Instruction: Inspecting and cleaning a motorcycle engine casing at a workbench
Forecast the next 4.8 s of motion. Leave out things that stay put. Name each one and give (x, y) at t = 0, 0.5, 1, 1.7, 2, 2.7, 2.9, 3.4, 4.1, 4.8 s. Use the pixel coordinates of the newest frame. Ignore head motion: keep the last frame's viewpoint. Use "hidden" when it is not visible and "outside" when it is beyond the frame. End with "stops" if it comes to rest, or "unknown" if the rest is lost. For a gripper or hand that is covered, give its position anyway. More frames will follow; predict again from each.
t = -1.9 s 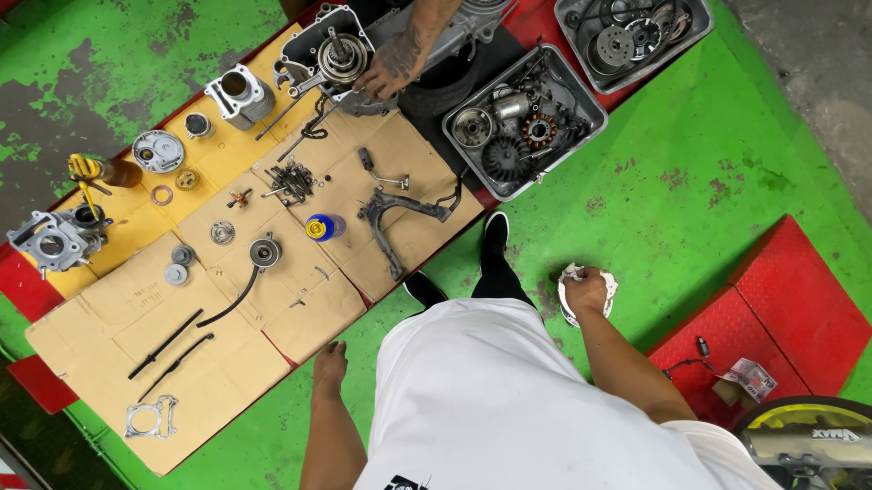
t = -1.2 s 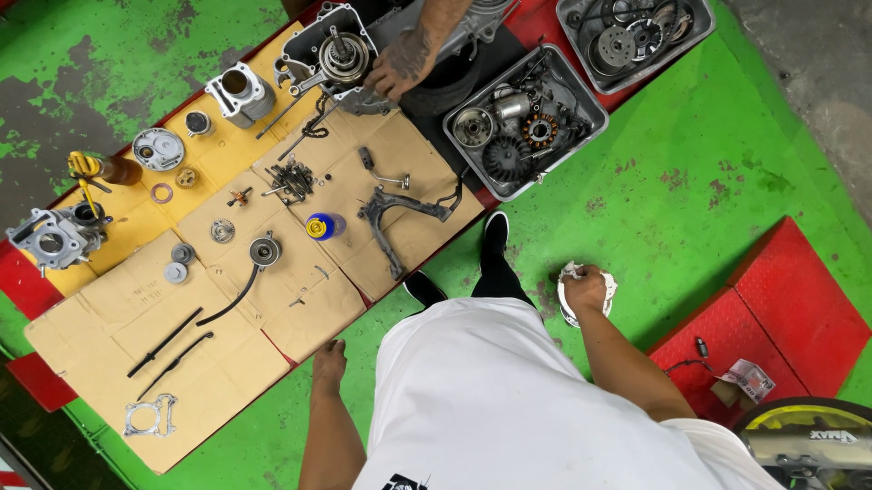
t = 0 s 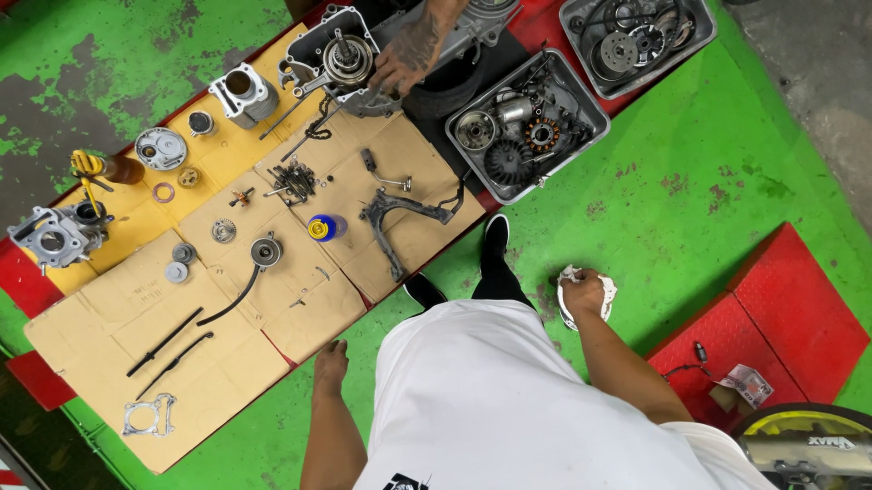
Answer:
white cleaning rag: (579, 294) (578, 294) (579, 294) (577, 294) (578, 294) (578, 295) (577, 295) (560, 303) stops

